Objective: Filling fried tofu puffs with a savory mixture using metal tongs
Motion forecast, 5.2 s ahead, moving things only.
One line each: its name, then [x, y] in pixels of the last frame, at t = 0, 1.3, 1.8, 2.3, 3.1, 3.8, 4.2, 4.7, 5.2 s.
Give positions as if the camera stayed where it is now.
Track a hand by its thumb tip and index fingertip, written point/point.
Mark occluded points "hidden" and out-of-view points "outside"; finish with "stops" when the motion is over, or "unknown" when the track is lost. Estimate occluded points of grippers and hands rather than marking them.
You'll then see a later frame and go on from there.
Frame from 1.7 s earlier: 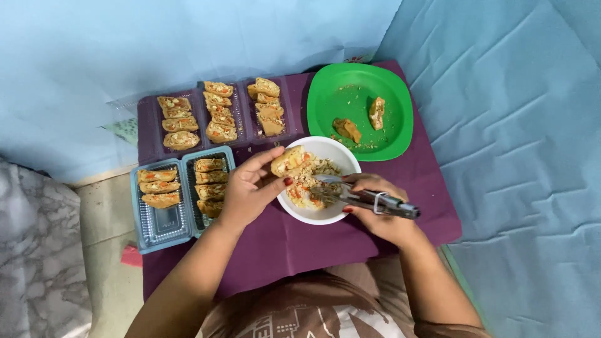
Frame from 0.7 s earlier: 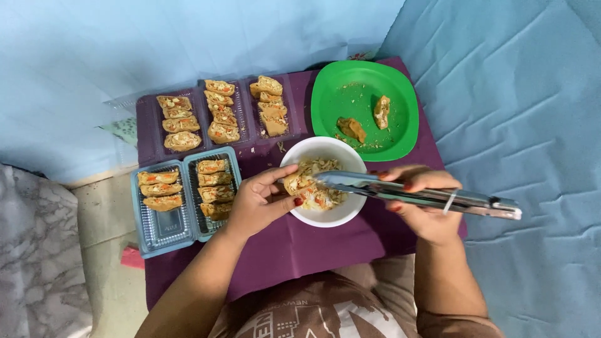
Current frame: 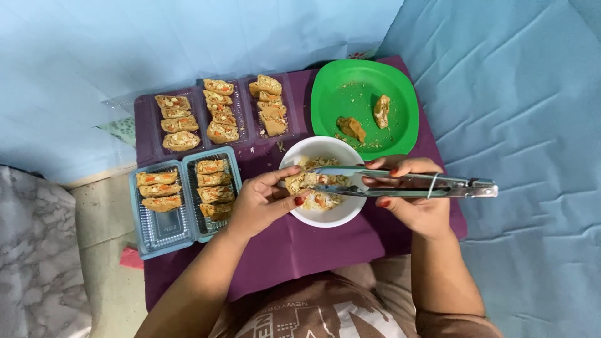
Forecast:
metal tongs: [404, 184] [430, 188] [420, 191] [415, 193] [420, 188] [419, 186] [406, 177] [382, 177] [380, 168]
right hand: [381, 196]/[400, 172] [407, 201]/[425, 181] [392, 204]/[411, 187] [383, 204]/[400, 190] [391, 198]/[410, 180] [397, 199]/[413, 180] [388, 187]/[403, 171] [365, 188]/[376, 171] [368, 175]/[377, 157]

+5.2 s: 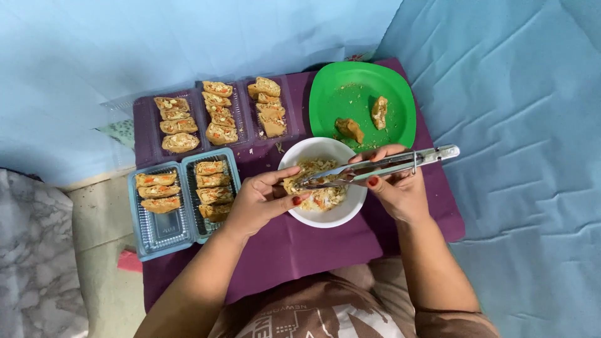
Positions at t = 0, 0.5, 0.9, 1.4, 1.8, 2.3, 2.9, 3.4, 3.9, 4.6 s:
metal tongs: [377, 168] [381, 165] [410, 166] [365, 199] [362, 200] [365, 202] [420, 193] [383, 202] [398, 199] [377, 204]
right hand: [366, 175]/[375, 158] [371, 169]/[379, 156] [398, 176]/[409, 153] [343, 205]/[354, 187] [340, 200]/[348, 195] [343, 209]/[354, 192] [385, 196]/[403, 188] [355, 205]/[367, 201] [367, 203]/[379, 197] [349, 205]/[359, 204]

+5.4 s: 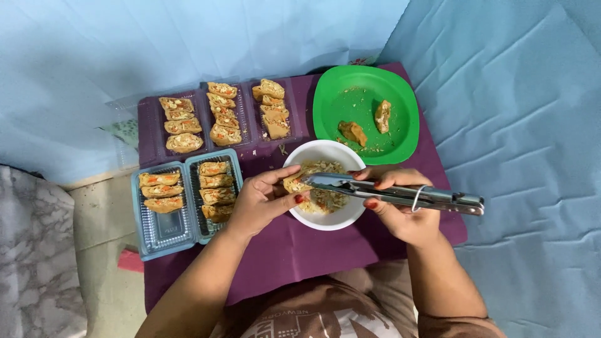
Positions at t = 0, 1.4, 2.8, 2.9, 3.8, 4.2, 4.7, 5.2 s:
metal tongs: [393, 193] [414, 193] [422, 198] [421, 197] [417, 200] [413, 202] [418, 198] [415, 195]
fried tofu puff: [298, 183] [301, 183] [173, 216] [157, 222] [164, 224] stops
left hand: [303, 200]/[297, 167] [304, 203]/[300, 167] [169, 234]/[165, 206] [150, 238]/[147, 214] [159, 234]/[152, 211] [158, 230]/[144, 205] [157, 236]/[129, 207] [267, 186]/[259, 182]
right hand: [363, 201]/[379, 187] [383, 205]/[403, 189] [402, 210]/[420, 187] [402, 209]/[419, 185] [402, 220]/[416, 191] [399, 221]/[412, 193] [394, 210]/[414, 185] [397, 206]/[414, 184]

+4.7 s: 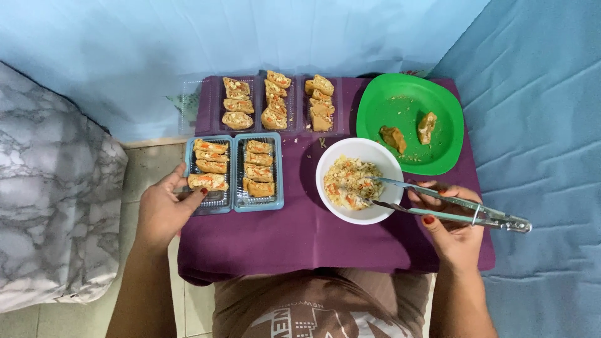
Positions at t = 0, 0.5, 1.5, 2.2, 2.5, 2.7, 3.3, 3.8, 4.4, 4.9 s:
metal tongs: [449, 207] [446, 205] [453, 211] [430, 203] [407, 185] [421, 177] [387, 200] [419, 205] [378, 208] [414, 203]
fried tofu puff: [393, 139] [393, 139] [380, 124] [334, 152] [333, 156] [331, 161] [331, 155] [330, 152] [339, 154] [337, 154]
left hand: [201, 194]/[182, 165] [306, 167]/[299, 163] [364, 134]/[374, 113] [315, 158]/[325, 141] [324, 170]/[326, 149] [324, 175]/[322, 157] [329, 170]/[327, 138] [332, 169]/[330, 141] [331, 157]/[338, 141] [333, 161]/[335, 140]
right hand: [422, 214]/[447, 194] [426, 213]/[446, 194] [435, 221]/[455, 201] [402, 215]/[416, 188] [384, 190]/[401, 175] [393, 184]/[414, 166] [364, 213]/[378, 189] [397, 214]/[411, 193] [359, 213]/[375, 198] [386, 206]/[406, 190]

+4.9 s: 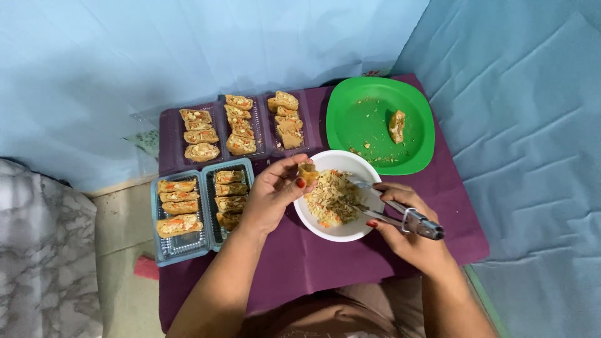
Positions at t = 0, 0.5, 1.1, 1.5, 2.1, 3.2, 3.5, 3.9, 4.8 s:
metal tongs: [394, 210] [396, 215] [389, 214] [388, 213] [452, 213] [431, 221] [407, 207] [385, 201] [393, 202]
fried tofu puff: [307, 173] [295, 169] [298, 164] [302, 168] [313, 180] [313, 186] [309, 173] stops
left hand: [305, 181]/[304, 157] [298, 178]/[295, 155] [300, 180]/[289, 145] [311, 193]/[290, 143] [305, 208]/[309, 165] [296, 188]/[312, 164] [303, 198]/[304, 151] [311, 204]/[304, 155] [320, 201]/[298, 154]
right hand: [367, 219]/[384, 199] [373, 217]/[386, 204] [366, 218]/[376, 206] [365, 214]/[375, 207] [422, 219]/[447, 208] [405, 237]/[426, 223] [383, 218]/[398, 199] [359, 201]/[371, 190] [365, 202]/[382, 188]

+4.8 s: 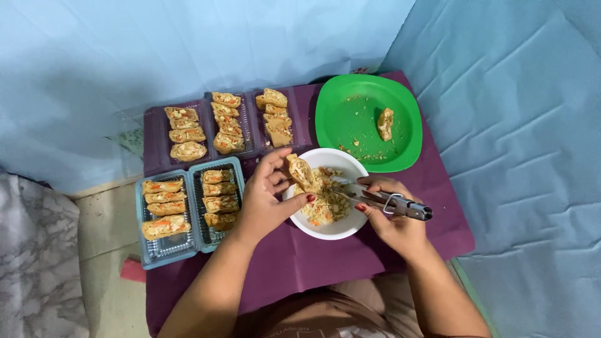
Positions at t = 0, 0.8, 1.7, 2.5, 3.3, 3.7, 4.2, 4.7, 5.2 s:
metal tongs: [381, 200] [391, 227] [395, 224] [384, 195] [377, 214] [384, 224] [382, 229] [403, 224] [437, 204]
fried tofu puff: [300, 172] [306, 177] [308, 179] [299, 170] [308, 178] [309, 184] [309, 190] [308, 189] [306, 186]
left hand: [310, 200]/[287, 153] [316, 202]/[295, 165] [315, 201]/[299, 164] [310, 192]/[286, 148] [313, 199]/[302, 159] [306, 209]/[309, 156] [307, 216]/[313, 165] [307, 214]/[308, 165] [302, 214]/[306, 168]
right hand: [354, 201]/[371, 186] [362, 229]/[383, 219] [362, 229]/[385, 211] [359, 192]/[377, 186] [345, 219]/[367, 199] [360, 223]/[356, 226] [358, 227]/[354, 230] [374, 228]/[376, 226] [410, 222]/[431, 193]

